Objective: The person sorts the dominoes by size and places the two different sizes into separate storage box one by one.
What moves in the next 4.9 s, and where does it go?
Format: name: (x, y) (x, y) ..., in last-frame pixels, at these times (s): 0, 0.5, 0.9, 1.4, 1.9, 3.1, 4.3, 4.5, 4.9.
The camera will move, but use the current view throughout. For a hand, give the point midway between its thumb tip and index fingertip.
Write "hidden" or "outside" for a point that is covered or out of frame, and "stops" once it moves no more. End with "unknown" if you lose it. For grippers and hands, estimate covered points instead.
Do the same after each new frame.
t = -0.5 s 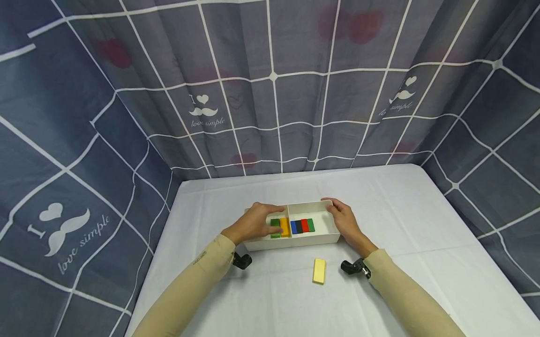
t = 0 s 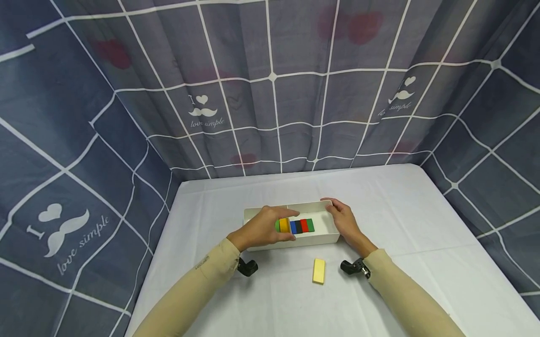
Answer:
large yellow domino: (319, 271) (319, 271) (319, 271) (319, 271) (319, 271) (318, 271) (306, 241) (300, 234) (282, 226)
left hand: (296, 229) (307, 243) (313, 254) (319, 269) (319, 273) (319, 275) (305, 244) (298, 237) (280, 229)

